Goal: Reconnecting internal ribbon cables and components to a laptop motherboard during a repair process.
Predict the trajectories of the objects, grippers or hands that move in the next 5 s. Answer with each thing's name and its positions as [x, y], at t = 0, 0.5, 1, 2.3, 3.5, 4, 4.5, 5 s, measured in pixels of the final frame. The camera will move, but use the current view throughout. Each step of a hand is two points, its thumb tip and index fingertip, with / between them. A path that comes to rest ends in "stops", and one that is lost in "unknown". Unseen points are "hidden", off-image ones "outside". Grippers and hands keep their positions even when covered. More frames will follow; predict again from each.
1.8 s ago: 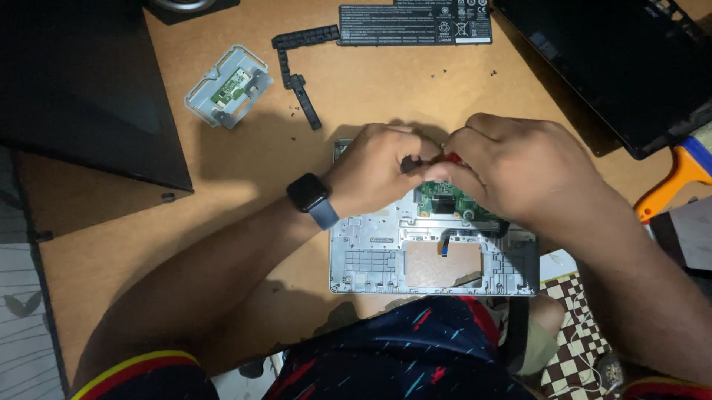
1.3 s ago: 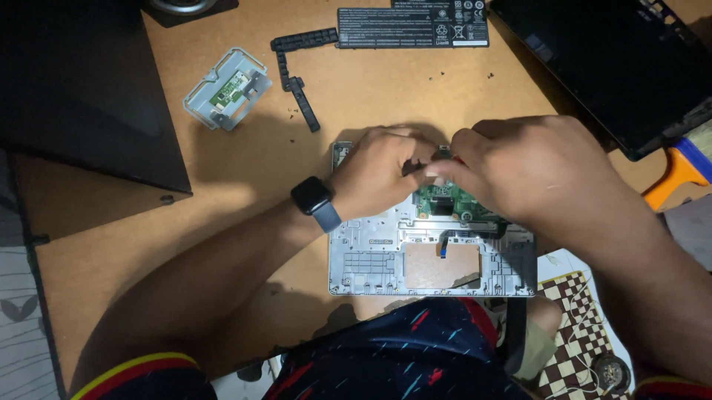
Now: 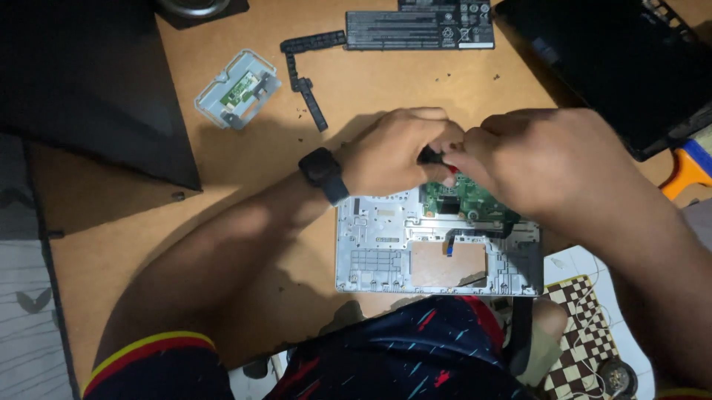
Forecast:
red-handled screwdriver: [451, 168] [453, 150] [451, 159] [457, 163] [489, 287] [600, 263] [612, 256] [597, 231]
left hand: [456, 179]/[453, 159] [449, 155]/[460, 149] [448, 167]/[489, 102] [425, 163]/[441, 155] [439, 172]/[442, 158] [422, 96]/[425, 87] [437, 72]/[435, 77] [449, 177]/[453, 176]
right hand: [456, 155]/[503, 165] [476, 177]/[460, 129] [471, 170]/[460, 138] [453, 174]/[452, 154] [483, 286]/[484, 284] [630, 255]/[611, 248] [645, 246]/[628, 242] [590, 233]/[595, 228]

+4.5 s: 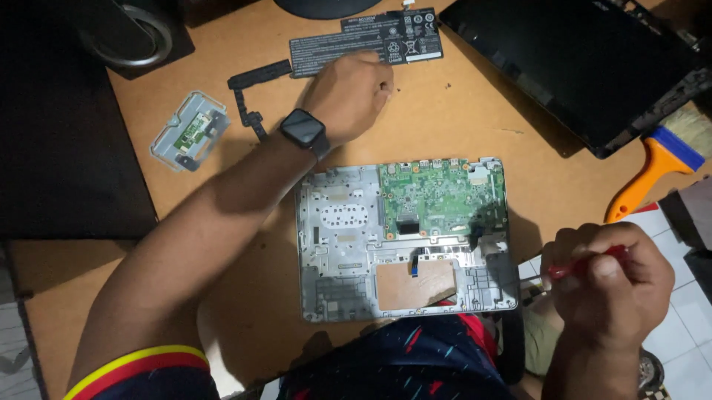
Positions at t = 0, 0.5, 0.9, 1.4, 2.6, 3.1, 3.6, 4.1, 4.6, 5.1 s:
red-handled screwdriver: [570, 268] [551, 243] [479, 278] [480, 279] [527, 243] [587, 233] [553, 228] [548, 223] [535, 227] [501, 227]
tiny black screw: hidden hidden [399, 252] [404, 254] hidden [519, 220] hidden hidden hidden hidden
left hand: [387, 87]/[386, 92] [384, 205]/[385, 206] [387, 249]/[394, 241] [395, 255]/[401, 245] [390, 239]/[398, 227] [398, 290]/[390, 297] [399, 264]/[400, 265] [406, 266]/[408, 265] [406, 268]/[409, 267] [404, 281]/[413, 274]
right hand: [599, 256]/[586, 251] [544, 246]/[550, 239] [472, 280]/[478, 272] [474, 278]/[479, 271] [528, 235]/[533, 229] [601, 224]/[609, 217] [557, 231]/[576, 215] [539, 231]/[553, 214] [530, 234]/[543, 218] [501, 230]/[507, 226]

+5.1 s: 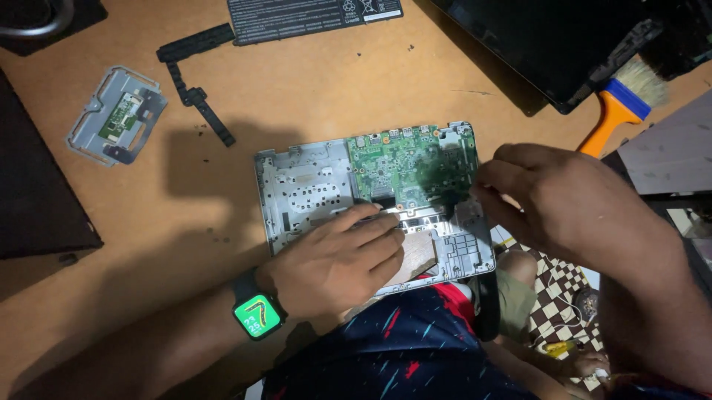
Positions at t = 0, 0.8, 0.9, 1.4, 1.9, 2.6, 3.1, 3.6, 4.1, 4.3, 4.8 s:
left hand: [389, 261]/[398, 252] [395, 263]/[397, 262] [395, 263]/[397, 262] [398, 264]/[391, 267] [397, 266]/[394, 265] [402, 263]/[395, 262] [405, 262]/[396, 260] [401, 263]/[397, 261] [400, 257]/[397, 256] [399, 254]/[393, 256] [382, 218]/[388, 203]
right hand: [482, 197]/[486, 193] [488, 233]/[489, 203] [499, 263]/[493, 206] [493, 208]/[491, 206] [497, 202]/[499, 200] [486, 209]/[473, 173] [513, 210]/[486, 198] [512, 215]/[482, 195] [491, 201]/[489, 188] [485, 207]/[475, 180] [496, 208]/[465, 176]

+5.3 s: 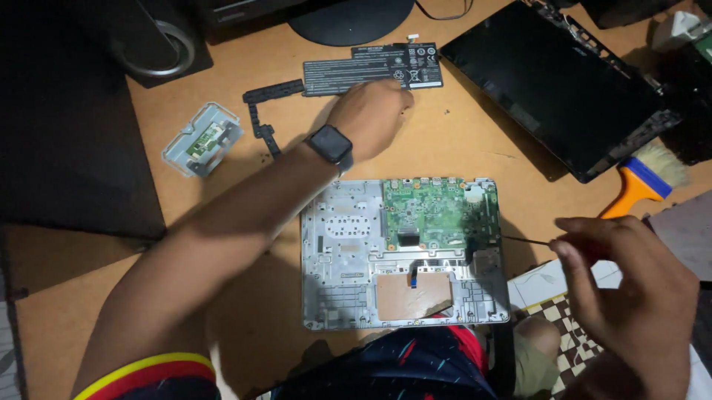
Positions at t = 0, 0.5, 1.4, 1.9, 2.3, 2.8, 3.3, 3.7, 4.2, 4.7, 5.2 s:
red-handled screwdriver: [554, 244] [578, 264] [449, 306] [441, 325] [439, 341] [441, 337] [443, 332] [440, 328] [435, 339] [432, 338] [429, 342]
tiny black screw: [403, 112] [399, 164] [389, 296] [391, 314] [400, 333] [400, 329] [400, 324] [395, 320] hidden hidden hidden
left hand: [400, 112]/[400, 120] [395, 106]/[397, 117] [387, 301]/[383, 306] [386, 318]/[386, 316] [392, 331]/[399, 336] [387, 322]/[401, 327] [391, 315]/[402, 321] [391, 314]/[398, 315] [381, 317]/[400, 323] [389, 318]/[404, 316] [384, 326]/[400, 321]
right hand: [553, 245]/[561, 224] [588, 255]/[595, 243] [436, 304]/[441, 299] [437, 321]/[441, 320] [447, 340]/[450, 342] [447, 336]/[457, 335] [451, 336]/[462, 333] [450, 337]/[462, 335] [438, 344]/[450, 337] [432, 343]/[445, 339] [432, 355]/[436, 347]

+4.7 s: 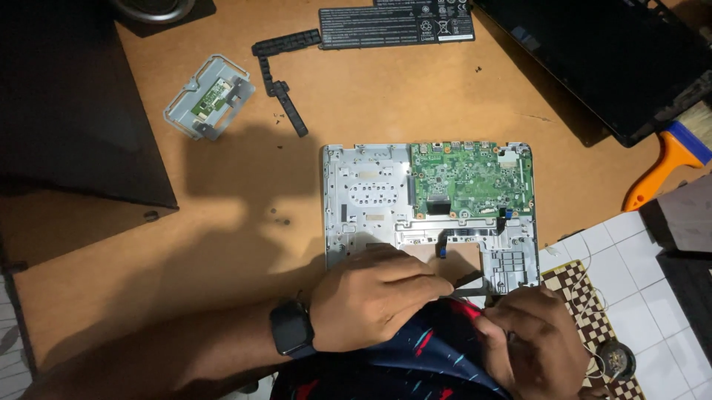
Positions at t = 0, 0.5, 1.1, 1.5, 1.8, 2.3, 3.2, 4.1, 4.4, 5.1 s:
red-handled screwdriver: [478, 310] [476, 313] [478, 316] [479, 310] [481, 307] [507, 337] [498, 331] [591, 252] [583, 200] [476, 128]
left hand: [432, 289]/[449, 287] [432, 298]/[446, 292] [418, 292]/[445, 293] [418, 288]/[448, 292] [431, 287]/[447, 287] [437, 295]/[452, 293] [431, 289]/[451, 292] [420, 258]/[430, 247] [430, 263]/[418, 268] [440, 304]/[432, 295]
right hand: [478, 315]/[493, 311] [480, 327]/[484, 319] [481, 321]/[490, 318] [479, 317]/[491, 312] [491, 314]/[499, 309] [473, 326]/[480, 316] [449, 311]/[461, 304] [539, 237]/[538, 239] [533, 192]/[535, 197] [441, 148]/[443, 142]

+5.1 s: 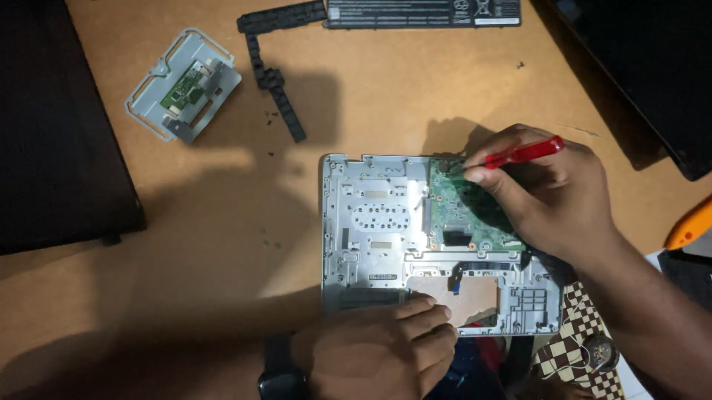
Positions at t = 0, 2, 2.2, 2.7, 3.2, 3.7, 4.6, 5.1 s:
red-handled screwdriver: [514, 156] [529, 150] [521, 155] [537, 147] [521, 166] [520, 158] [538, 152] [502, 161]
left hand: [446, 361]/[437, 344] [456, 345]/[449, 342] [461, 270]/[454, 263] [541, 153]/[539, 159] [525, 144]/[558, 104] [493, 159]/[503, 173] [490, 161]/[535, 119] [500, 173]/[499, 154]
right hand: [466, 176]/[469, 168] [483, 173]/[498, 162] [473, 174]/[502, 165] [504, 170]/[528, 158] [531, 184]/[522, 142] [511, 184]/[522, 140] [493, 177]/[539, 131] [512, 155]/[537, 136]

